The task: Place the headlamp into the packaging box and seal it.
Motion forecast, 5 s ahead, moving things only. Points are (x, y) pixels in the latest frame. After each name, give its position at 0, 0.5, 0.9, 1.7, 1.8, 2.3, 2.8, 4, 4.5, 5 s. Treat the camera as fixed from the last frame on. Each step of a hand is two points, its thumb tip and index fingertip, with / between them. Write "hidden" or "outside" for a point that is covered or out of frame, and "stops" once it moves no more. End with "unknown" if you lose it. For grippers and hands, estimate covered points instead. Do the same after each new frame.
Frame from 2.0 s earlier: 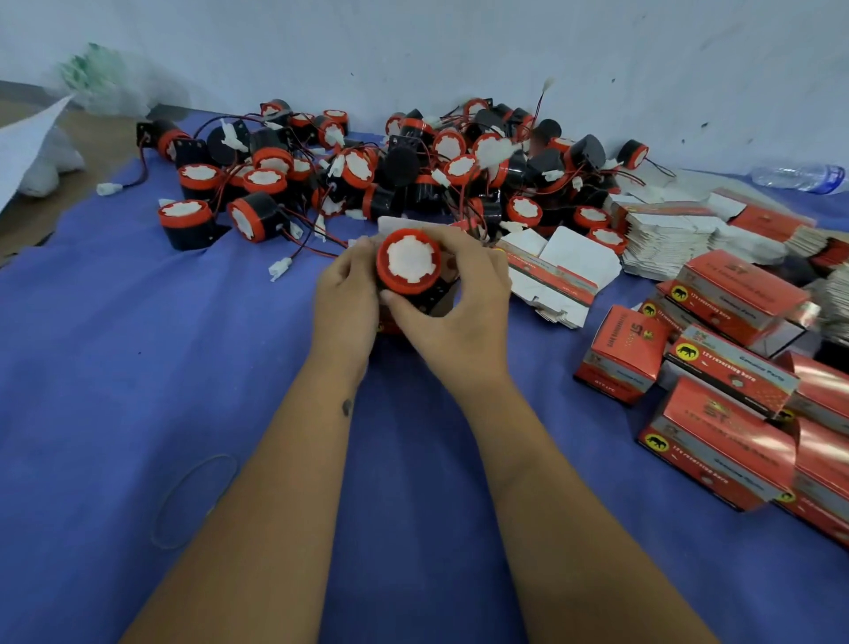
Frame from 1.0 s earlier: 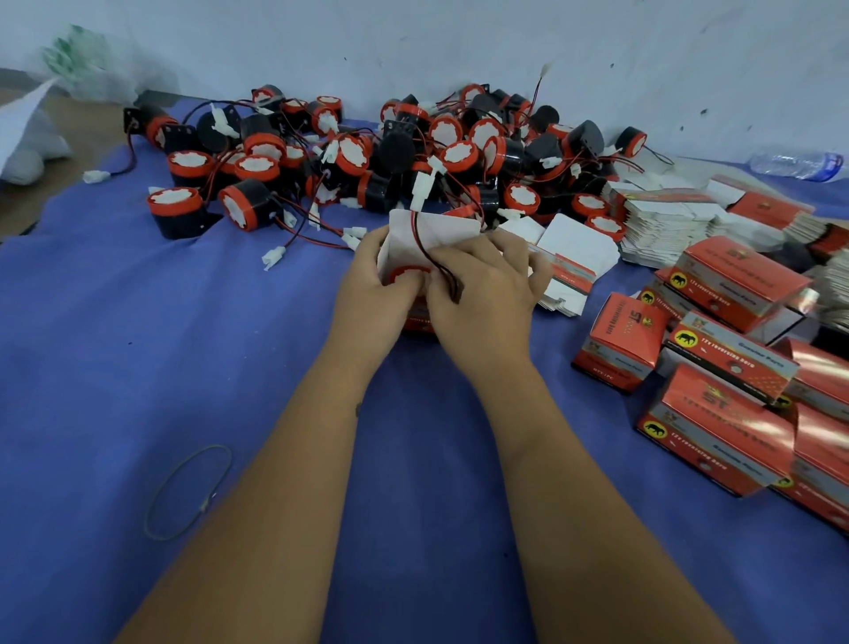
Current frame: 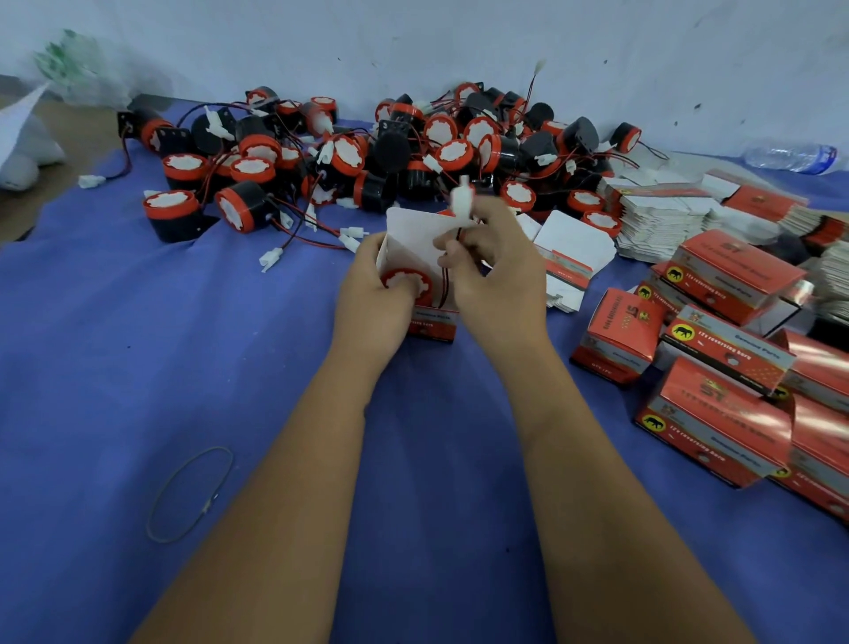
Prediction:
red cardboard packaging box: (424, 285) (427, 282) (426, 282) (421, 276) (422, 275) (419, 280) (417, 297) (404, 302) (413, 293) (418, 283)
left hand: (410, 276)/(413, 238) (409, 271)/(409, 237) (407, 274)/(406, 237) (410, 270)/(399, 233) (411, 269)/(399, 231) (349, 231)/(410, 235) (381, 270)/(405, 254) (393, 277)/(405, 254) (393, 277)/(414, 250) (396, 298)/(408, 252)
right hand: (453, 249)/(446, 219) (467, 221)/(431, 238) (452, 251)/(454, 224) (472, 246)/(463, 220) (476, 244)/(470, 217) (439, 271)/(475, 223) (465, 275)/(433, 260) (423, 277)/(419, 258) (432, 277)/(433, 252) (450, 286)/(444, 272)

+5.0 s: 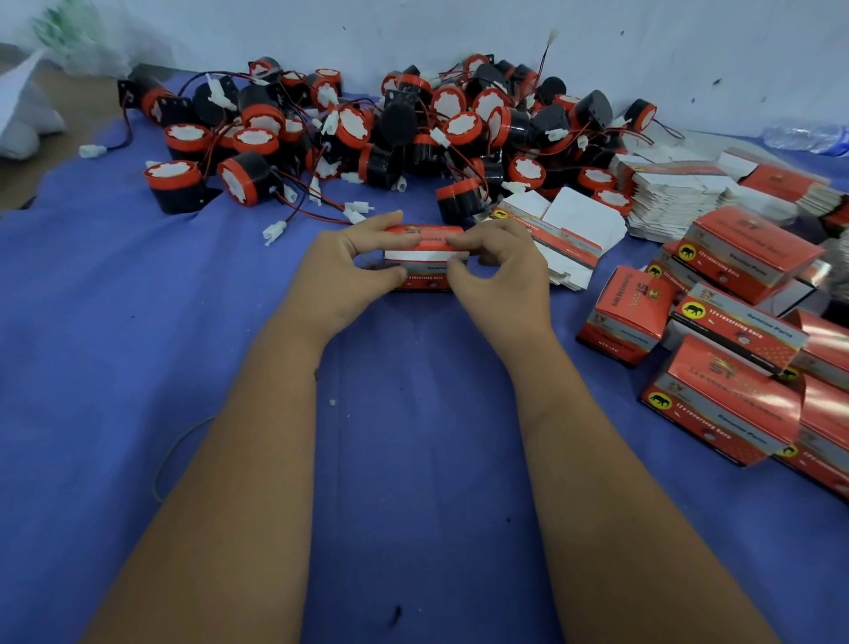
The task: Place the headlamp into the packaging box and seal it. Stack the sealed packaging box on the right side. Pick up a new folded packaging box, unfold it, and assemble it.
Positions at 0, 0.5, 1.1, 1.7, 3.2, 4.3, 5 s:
red cardboard packaging box: (423, 259) (425, 258) (425, 256) (458, 228) (691, 277) stops
small stack of flat folded boxes: (561, 242) (561, 242) (561, 242) (561, 242) (551, 231) (505, 271) (502, 284)
red cardboard packaging box: hidden hidden hidden hidden (552, 226) (458, 257) (413, 264)
left hand: (401, 272)/(414, 225) (405, 264)/(414, 230) (404, 265)/(418, 239) (405, 204)/(430, 186) (471, 266)/(494, 252) (410, 228)/(413, 228) (377, 246)/(377, 256)
right hand: (456, 261)/(451, 246) (448, 269)/(453, 260) (449, 269)/(455, 270) (420, 250)/(468, 200) (547, 279)/(563, 247) (439, 232)/(449, 233) (494, 229)/(469, 254)

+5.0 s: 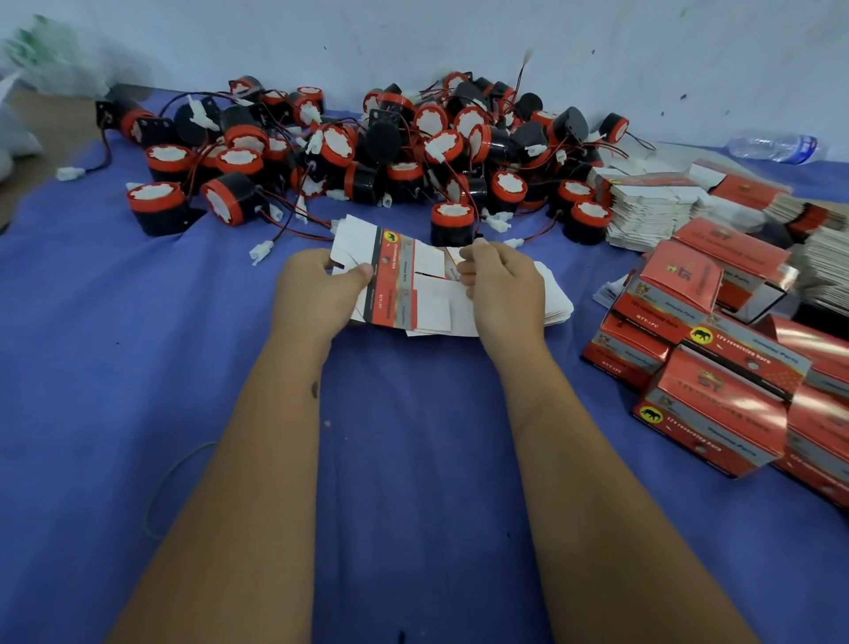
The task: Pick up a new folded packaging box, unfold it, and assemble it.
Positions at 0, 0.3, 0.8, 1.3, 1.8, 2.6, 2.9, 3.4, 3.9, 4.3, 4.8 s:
small stack of flat folded boxes: (491, 299) (503, 285) (539, 257) stops
red cardboard packaging box: (402, 280) (345, 250) (286, 239) (361, 234) (381, 247) (406, 236) (378, 229) (412, 254) (420, 253) (420, 256) (420, 264)
flat folded red and white box: hidden (494, 269) (539, 250) stops
left hand: (365, 264)/(367, 274) (299, 253)/(298, 249) (301, 264)/(278, 237) (349, 263)/(300, 209) (360, 228)/(354, 189) (385, 220)/(380, 178) (311, 187)/(324, 149) (357, 206)/(398, 200) (389, 228)/(401, 186) (385, 229)/(395, 191) (404, 264)/(399, 201)
right hand: (481, 244)/(457, 269) (500, 271)/(493, 289) (352, 295)/(363, 301) (368, 272)/(380, 235) (422, 246)/(426, 283) (451, 227)/(428, 223) (420, 240)/(410, 213) (432, 241)/(427, 220) (437, 247)/(432, 199) (437, 248)/(428, 209) (428, 261)/(433, 214)

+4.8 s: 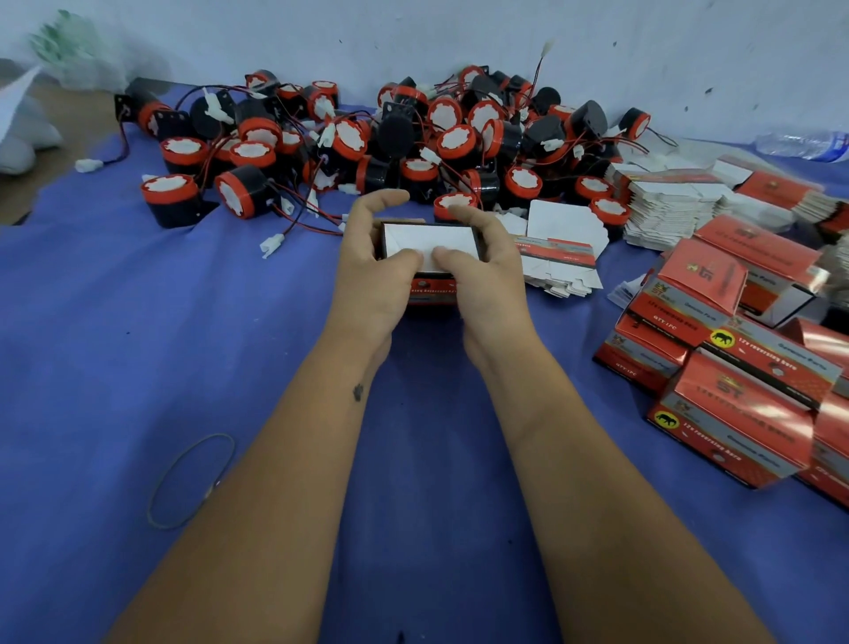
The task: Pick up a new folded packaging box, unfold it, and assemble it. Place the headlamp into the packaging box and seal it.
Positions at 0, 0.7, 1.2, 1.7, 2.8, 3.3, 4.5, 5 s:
red cardboard packaging box: (430, 259) (428, 262) (420, 234) (423, 246) (409, 232) (424, 244) (428, 265) (426, 264)
red and black headlamp with wire: (454, 207) (454, 207) (454, 207) (454, 207) (491, 182) (420, 251) hidden hidden
left hand: (413, 259)/(410, 195) (411, 248)/(421, 216) (380, 191)/(387, 169) (429, 284)/(396, 224) (431, 272)/(381, 226) (421, 305)/(412, 239) (427, 252)/(434, 248) unknown
right hand: (438, 256)/(444, 208) (463, 236)/(450, 210) (463, 235)/(442, 229) (480, 244)/(463, 252) (465, 210)/(519, 173) (415, 273)/(421, 236) (402, 235)/(400, 236) (397, 228)/(383, 196)

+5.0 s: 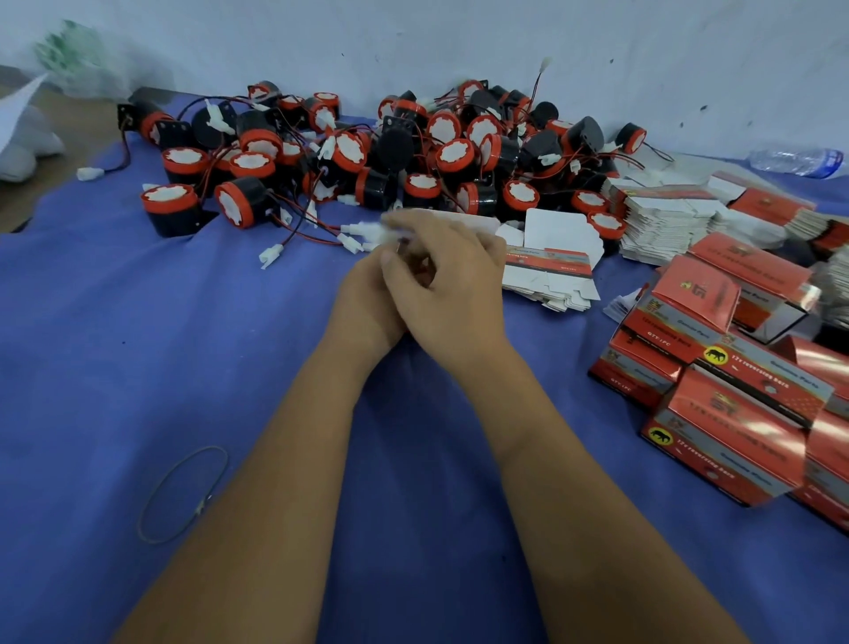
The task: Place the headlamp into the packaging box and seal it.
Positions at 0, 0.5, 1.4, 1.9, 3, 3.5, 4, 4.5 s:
red cardboard packaging box: (423, 277) (420, 277) (424, 272) (429, 274) (421, 279) (423, 298) stops
right hand: (394, 243)/(380, 210) (405, 247)/(404, 263) (446, 285)/(441, 298) (485, 231)/(466, 213) (440, 265)/(469, 220) (465, 283)/(439, 268) (422, 302)/(425, 267) (419, 287)/(423, 256)

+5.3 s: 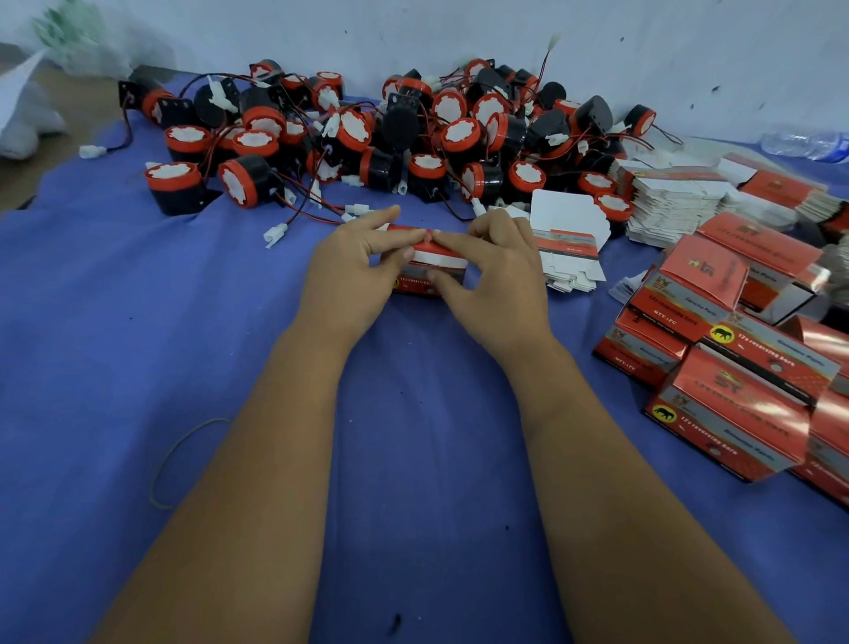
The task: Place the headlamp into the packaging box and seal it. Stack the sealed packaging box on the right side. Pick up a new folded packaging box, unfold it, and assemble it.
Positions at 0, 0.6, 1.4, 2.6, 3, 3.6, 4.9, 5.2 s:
small stack of flat folded boxes: (560, 248) (560, 248) (560, 248) (560, 248) (560, 248) (560, 248) (526, 247) (527, 277)
red cardboard packaging box: (424, 263) (432, 259) (432, 251) (578, 165) outside outside stops
flat folded red and white box: (561, 240) (561, 240) (561, 240) (561, 240) (561, 240) (561, 240) (525, 213) (552, 190)
left hand: (404, 247)/(419, 223) (414, 264)/(423, 246) (407, 242)/(434, 240) (548, 199)/(578, 147) outside (485, 257)/(471, 234) (479, 249)/(476, 175) (471, 262)/(454, 241)
right hand: (433, 269)/(440, 234) (450, 265)/(446, 252) (457, 263)/(450, 268) (583, 207)/(627, 130) unknown

